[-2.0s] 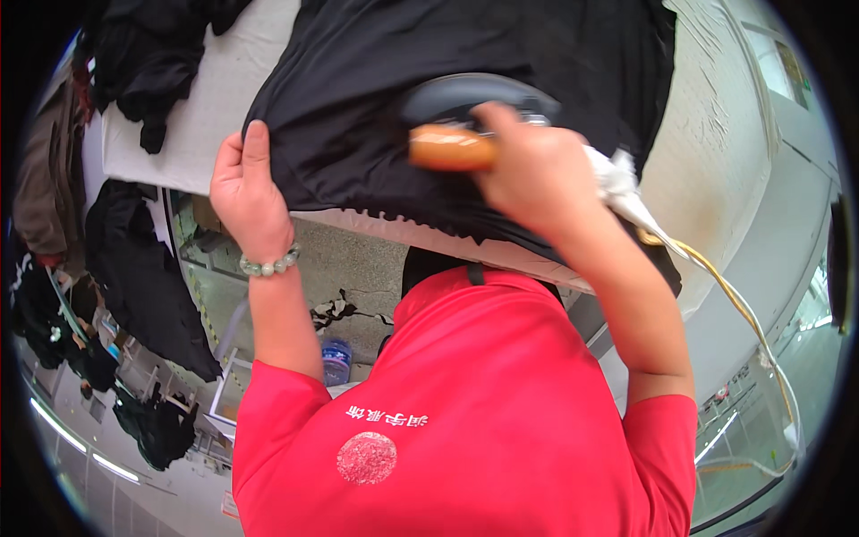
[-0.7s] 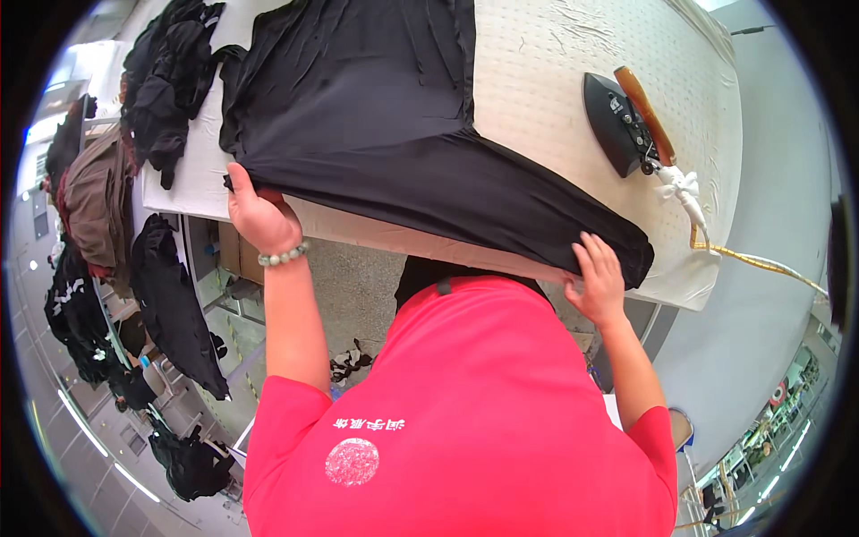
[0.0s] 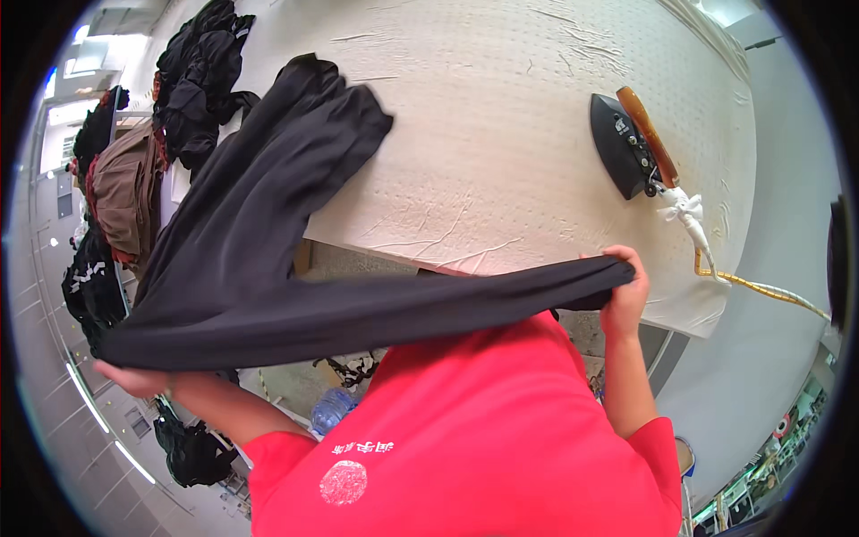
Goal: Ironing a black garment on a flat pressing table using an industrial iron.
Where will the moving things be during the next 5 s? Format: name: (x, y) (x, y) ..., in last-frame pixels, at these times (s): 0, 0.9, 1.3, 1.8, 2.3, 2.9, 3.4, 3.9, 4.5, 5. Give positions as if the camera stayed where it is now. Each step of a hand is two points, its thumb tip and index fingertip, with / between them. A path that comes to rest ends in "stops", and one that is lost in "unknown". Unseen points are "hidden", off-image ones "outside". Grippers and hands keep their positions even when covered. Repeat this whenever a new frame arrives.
industrial steam iron with wooden handle: (631, 142) (625, 140) (511, 137) (494, 202) (615, 105) stops
black long-sleeved garment: (262, 248) (443, 162) (424, 160) (431, 152) (439, 159) (434, 154) (444, 140) (278, 240) (399, 287) (318, 21)
left hand: (102, 346)/(110, 331) (447, 58)/(434, 58) (452, 46)/(438, 54) (455, 35)/(441, 45) (449, 66)/(442, 50) (448, 63)/(441, 34) (420, 13)/(425, 19) unknown
right hand: (605, 267)/(606, 255) (646, 140)/(665, 128) (528, 159)/(539, 128) (506, 216)/(507, 187) (593, 101)/(603, 82) (473, 222)/(469, 208) (644, 267)/(654, 258) (631, 112)/(632, 97) (574, 204)/(571, 169) (702, 163)/(706, 160)

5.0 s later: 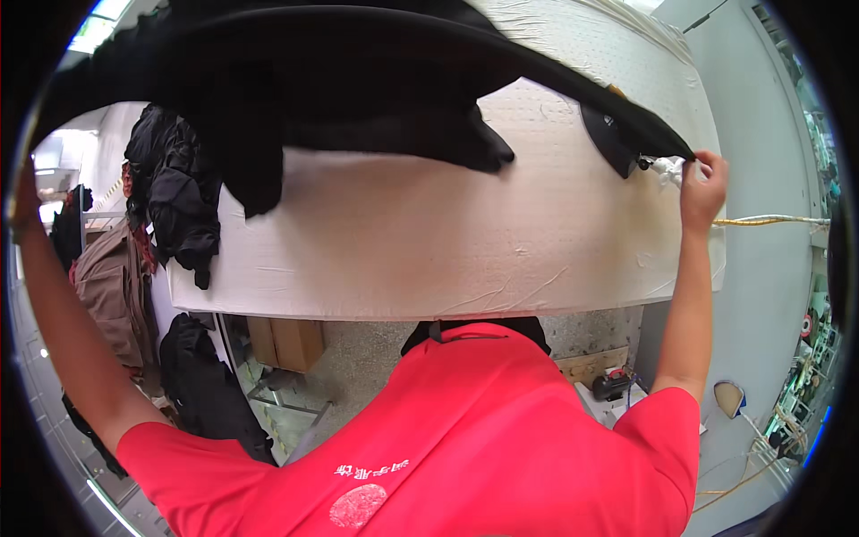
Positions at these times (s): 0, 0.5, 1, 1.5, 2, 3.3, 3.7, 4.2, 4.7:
industrial steam iron with wooden handle: (612, 137) (619, 127) (619, 154) (650, 162) stops
black long-sleeved garment: (342, 87) (365, 121) (389, 114) (388, 139) (385, 173) (383, 176) (387, 187) (401, 186) (444, 194)
left hand: (47, 151)/(46, 155) (333, 221)/(319, 200) (261, 177)/(265, 175) (300, 221)/(303, 224) (235, 223)/(254, 202) (338, 252)/(338, 259) (324, 258)/(325, 261) (313, 250)/(319, 253) (335, 264)/(326, 267)
right hand: (690, 160)/(692, 156) (636, 144)/(644, 125) (630, 148)/(639, 143) (589, 164)/(598, 148) (711, 244)/(710, 229) (629, 255)/(635, 253) (633, 254)/(628, 255) (680, 211)/(674, 193) (644, 242)/(631, 232)

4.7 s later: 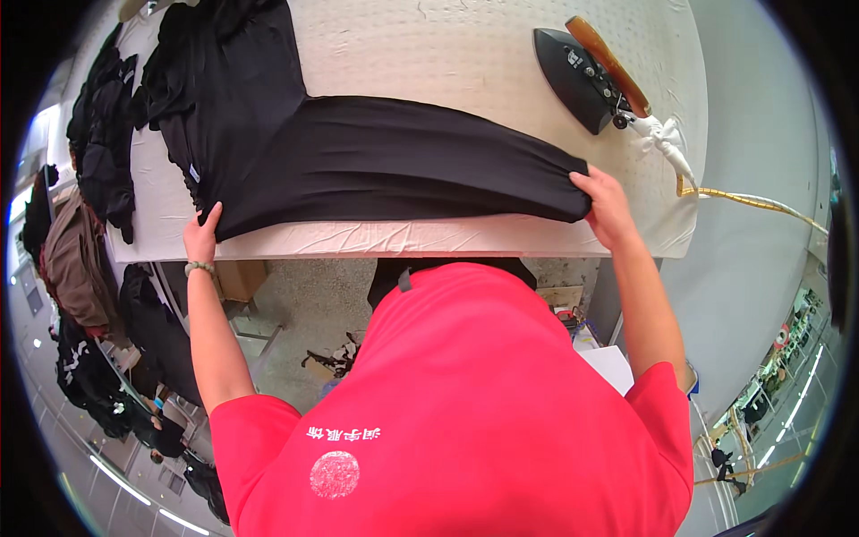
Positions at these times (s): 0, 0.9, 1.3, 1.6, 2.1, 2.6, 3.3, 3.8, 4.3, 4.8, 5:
black long-sleeved garment: (275, 128) (276, 132) (312, 155) (305, 150) (310, 148) (309, 143) (305, 136) (291, 130) (313, 142) (319, 157) (311, 158)
left hand: (218, 205)/(215, 207) (222, 203)/(207, 202) (322, 120)/(325, 108) (309, 119)/(306, 110) (314, 111)/(307, 106) (314, 110)/(307, 107) (321, 95)/(313, 96) (465, 154)/(481, 137) (553, 193)/(556, 168) (565, 186)/(566, 166) (566, 188)/(566, 167)
right hand: (570, 180)/(557, 164) (573, 207)/(570, 194) (564, 188)/(566, 183) (567, 177)/(570, 175) (571, 169)/(574, 168) (569, 169)/(570, 166) (581, 154)/(586, 156) (579, 151)/(586, 153) (576, 147)/(582, 148) (596, 104)/(600, 84) (584, 67)/(591, 47)

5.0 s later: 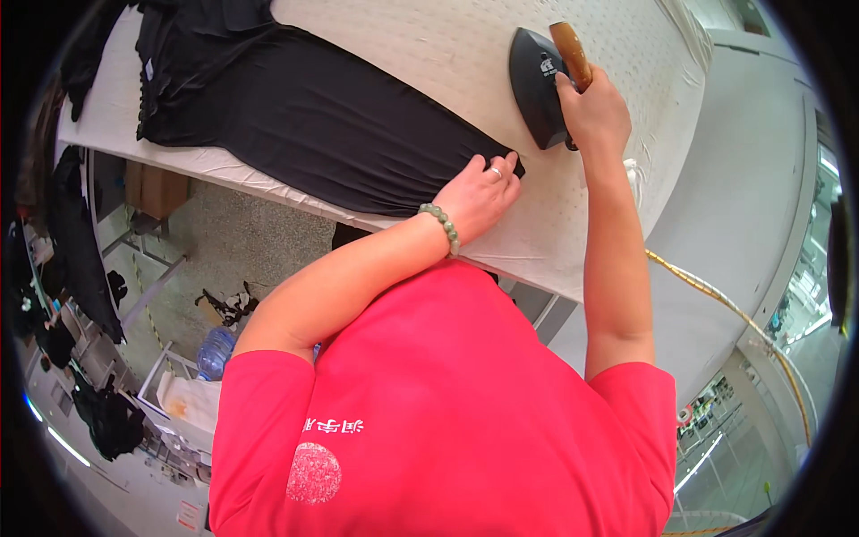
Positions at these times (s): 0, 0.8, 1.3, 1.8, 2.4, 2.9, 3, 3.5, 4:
industrial steam iron with wooden handle: (550, 83) (471, 114) (354, 51) (376, 8) (478, 36) (407, 52) (452, 29) (464, 17) (464, 17)
black long-sleeved garment: (255, 81) (273, 95) (270, 93) (213, 50) (240, 54) (241, 52) (241, 50) (245, 43) outside
left hand: (496, 195)/(504, 174) (286, 26)/(285, 21) (290, 21)/(295, 12) (172, 52)/(172, 35) (164, 129)/(163, 129) (156, 123)/(155, 129) (156, 121)/(155, 125) (146, 83)/(153, 82) outside
right hand: (565, 84)/(581, 70) (505, 129)/(496, 93) (377, 50)/(399, 30) (417, 5)/outside (525, 47)/(550, 48) (465, 88)/(481, 67) (507, 64)/(526, 49) (504, 187)/(523, 198) (666, 111)/(654, 137)

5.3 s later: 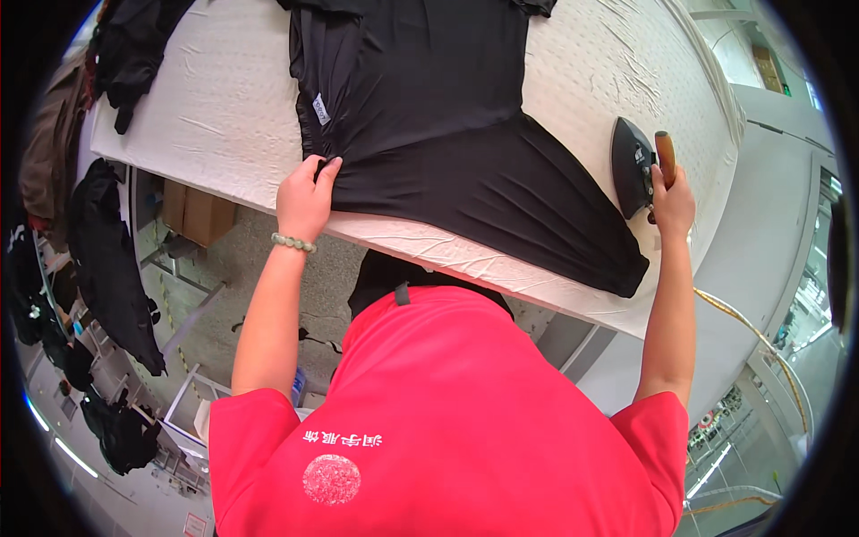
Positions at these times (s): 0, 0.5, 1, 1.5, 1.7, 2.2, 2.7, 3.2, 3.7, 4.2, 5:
industrial steam iron with wooden handle: (640, 166) (449, 146) (447, 147) (500, 138) (407, 169) (528, 188) (601, 206) (539, 151) (539, 112) (647, 217) (669, 200)
black long-sleeved garment: (429, 114) (414, 105) (408, 110) (411, 120) (415, 99) (423, 119) (459, 87) (479, 67) (451, 44) (470, 53) (406, 48)
left hand: (338, 161)/(328, 168) (337, 169)/(330, 175) (333, 172)/(327, 180) (327, 173)/(324, 182) (326, 175)/(324, 182) (307, 176)/(312, 183) (416, 34)/(415, 15) outside outside outside (474, 181)/(472, 181)
right hand: (656, 164)/(669, 162) (482, 167)/(496, 146) (483, 184)/(497, 152) (510, 162)/(533, 135) (446, 205)/(455, 175) (541, 220)/(554, 200) (600, 223)/(629, 197) (554, 168)/(577, 144) (556, 126)/(571, 111) (660, 218)/(666, 221) (681, 181)/(692, 180)

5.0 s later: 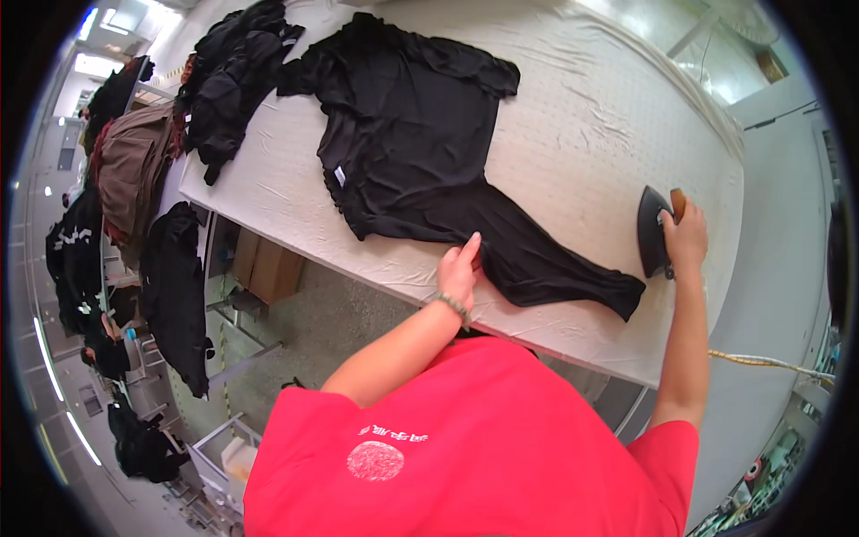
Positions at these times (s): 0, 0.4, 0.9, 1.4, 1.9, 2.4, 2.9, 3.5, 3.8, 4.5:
black long-sleeved garment: (419, 141) (455, 176) (494, 99) (448, 83) (448, 85) (422, 80) (406, 161) (395, 163) (385, 162) (356, 49)
left hand: (471, 240)/(473, 242) (495, 403)/(499, 388) (273, 114)/(292, 93) (343, 144)/(332, 126) (321, 144)/(318, 138) (312, 126)/(313, 128) (267, 209)/(268, 198) (268, 208)/(270, 199) (271, 213)/(275, 201) (150, 66)/(156, 58)
right hand: (669, 209)/(682, 205) (540, 167)/(506, 177) (714, 119)/(708, 113) (529, 309)/(544, 300) (597, 165)/(609, 157) (638, 152)/(638, 151) (537, 276)/(549, 263) (536, 256)/(546, 256) (543, 259)/(550, 256) (763, 165)/(760, 159)

